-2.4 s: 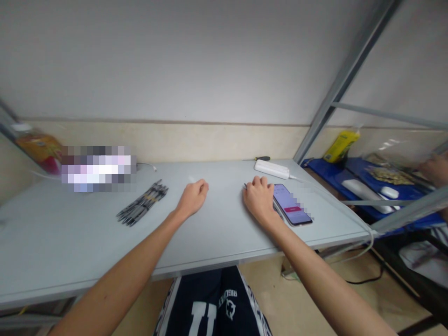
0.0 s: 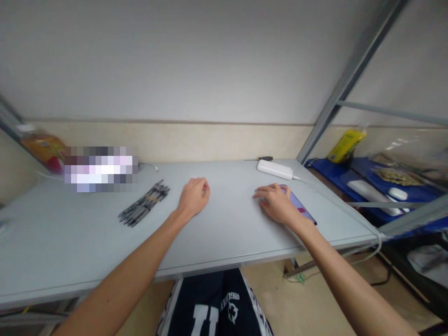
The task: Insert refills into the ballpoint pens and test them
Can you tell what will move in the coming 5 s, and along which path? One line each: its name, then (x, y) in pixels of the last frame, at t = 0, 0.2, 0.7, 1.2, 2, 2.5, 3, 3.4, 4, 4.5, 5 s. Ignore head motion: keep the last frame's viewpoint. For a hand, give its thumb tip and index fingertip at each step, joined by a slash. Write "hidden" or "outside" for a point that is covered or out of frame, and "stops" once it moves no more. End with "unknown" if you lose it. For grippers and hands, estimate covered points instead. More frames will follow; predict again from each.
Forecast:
grey and black ballpoint pen: hidden hidden hidden hidden hidden (225, 198) (228, 193) (225, 195) (221, 201) (219, 200) (218, 191)
left hand: (208, 187)/(208, 189) (196, 188)/(197, 180) (178, 188)/(181, 181) (178, 185)/(182, 182) (187, 190)/(194, 186) (227, 199)/(227, 197) (220, 195)/(221, 196) (223, 198)/(222, 199) (213, 200)/(214, 204) (215, 201)/(214, 204) (218, 194)/(217, 190)
right hand: (264, 200)/(255, 199) (250, 203)/(242, 200) (234, 205)/(228, 203) (234, 205)/(229, 202) (233, 205)/(229, 202) (224, 204)/(222, 199) (238, 189)/(237, 192) (229, 200)/(228, 197) (223, 201)/(225, 205) (226, 198)/(224, 200) (221, 193)/(224, 193)

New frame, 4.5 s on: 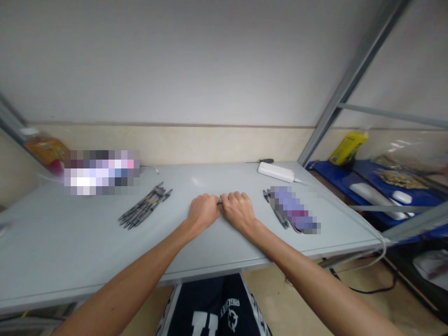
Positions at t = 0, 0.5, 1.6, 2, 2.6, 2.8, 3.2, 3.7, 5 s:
grey and black ballpoint pen: (220, 203) (219, 194) (224, 197) (227, 194) (225, 189) (227, 189) (229, 187) (228, 188) (218, 182)
left hand: (215, 204)/(215, 207) (219, 197)/(218, 193) (221, 195)/(220, 203) (220, 193)/(220, 192) (213, 184)/(212, 185) (212, 184)/(211, 185) (212, 183)/(210, 186) (213, 184)/(210, 186) (206, 180)/(205, 182)
right hand: (226, 201)/(225, 203) (222, 196)/(225, 195) (230, 200)/(228, 197) (238, 195)/(236, 196) (238, 192)/(237, 191) (236, 192)/(238, 187) (239, 190)/(240, 184) (241, 186)/(239, 188) (254, 183)/(254, 180)

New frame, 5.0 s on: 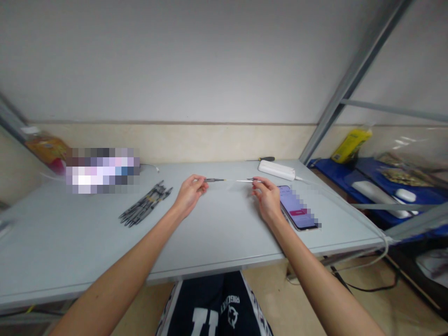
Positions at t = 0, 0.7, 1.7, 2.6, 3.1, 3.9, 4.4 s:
grey and black ballpoint pen: (218, 180) (219, 181) (226, 187) (227, 187) (225, 188) (226, 185) (227, 190)
left hand: (206, 178)/(205, 181) (207, 178)/(205, 181) (214, 186)/(210, 187) (214, 185)/(211, 186) (214, 185)/(211, 187) (212, 183)/(209, 186) (214, 187)/(210, 188)
right hand: (254, 181)/(254, 178) (251, 182)/(251, 180) (241, 185)/(240, 197) (246, 181)/(243, 196) (245, 181)/(244, 201) (238, 190)/(239, 181) (239, 187)/(242, 201)

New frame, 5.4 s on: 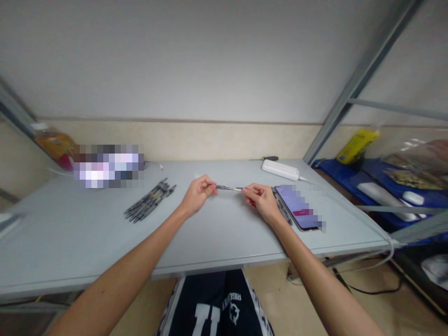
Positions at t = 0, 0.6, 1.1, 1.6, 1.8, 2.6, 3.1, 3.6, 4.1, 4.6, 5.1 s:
grey and black ballpoint pen: (230, 189) (237, 185) (255, 183) (256, 183) (257, 183) (251, 187) (249, 187) (259, 189) (261, 190) (262, 189) hidden
bunch of grey and black pens: (150, 201) (150, 201) (150, 201) (150, 201) (150, 201) (150, 201) (150, 201) (142, 207) stops
left hand: (219, 185)/(213, 188) (226, 192)/(223, 190) (221, 186)/(219, 189) (219, 186)/(216, 188) (219, 186)/(213, 189) (214, 188)/(214, 190) (182, 182)/(182, 175) (176, 189)/(172, 178) (177, 188)/(175, 181) stops
right hand: (242, 189)/(244, 195) (253, 178)/(252, 181) (264, 153)/(262, 173) (263, 152)/(264, 170) (264, 151)/(264, 170) (251, 161)/(245, 170) (254, 191)/(252, 193) (263, 192)/(262, 193) (266, 192)/(265, 193) (265, 192)/(264, 193) (244, 198)/(243, 196)

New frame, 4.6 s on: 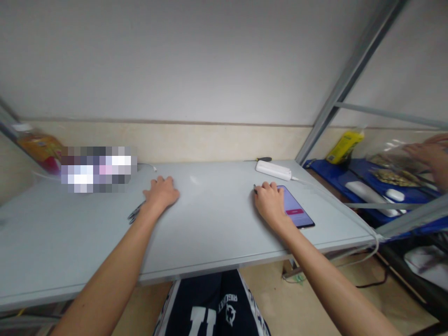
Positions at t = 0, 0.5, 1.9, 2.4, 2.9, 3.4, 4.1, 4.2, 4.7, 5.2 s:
grey and black ballpoint pen: (255, 189) hidden (262, 202) stops
grey and black ballpoint pen: hidden hidden (221, 207) (226, 196) (225, 199) (219, 201) (221, 191) (223, 191) (222, 194) (219, 189)
bunch of grey and black pens: (137, 212) (136, 212) (149, 204) stops
left hand: (173, 189)/(173, 182) (174, 189)/(171, 182) (222, 203)/(222, 201) (218, 198)/(219, 198) (218, 204)/(220, 202) (210, 202)/(212, 205) (219, 194)/(219, 192) (219, 193)/(222, 192) (218, 187)/(216, 202) (214, 184)/(212, 186)
right hand: (259, 193)/(258, 193) (239, 199)/(237, 196) (223, 210)/(221, 208) (236, 195)/(233, 197) (228, 200)/(231, 203) (221, 195)/(224, 201) (228, 189)/(230, 191) (229, 189)/(233, 192) (228, 189)/(232, 194) (225, 193)/(229, 197)

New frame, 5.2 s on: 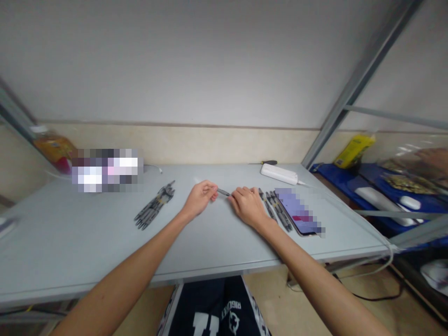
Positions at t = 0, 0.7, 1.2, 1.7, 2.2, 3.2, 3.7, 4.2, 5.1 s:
grey and black ballpoint pen: (224, 192) (229, 190) (226, 188) (225, 189) (226, 188) (216, 184) (216, 184) (216, 185) (222, 187)
left hand: (219, 187)/(218, 189) (215, 184)/(212, 189) (213, 185)/(209, 187) (211, 185)/(209, 187) (211, 184)/(209, 188) (206, 179)/(204, 187) (207, 180)/(204, 188) (207, 180)/(204, 188) (212, 183)/(208, 189)
right hand: (230, 197)/(234, 200) (237, 192)/(238, 187) (240, 190)/(241, 183) (241, 187)/(239, 188) (242, 191)/(242, 187) (254, 184)/(255, 180) (252, 185)/(254, 180) (252, 185)/(253, 180) (244, 189)/(245, 184)

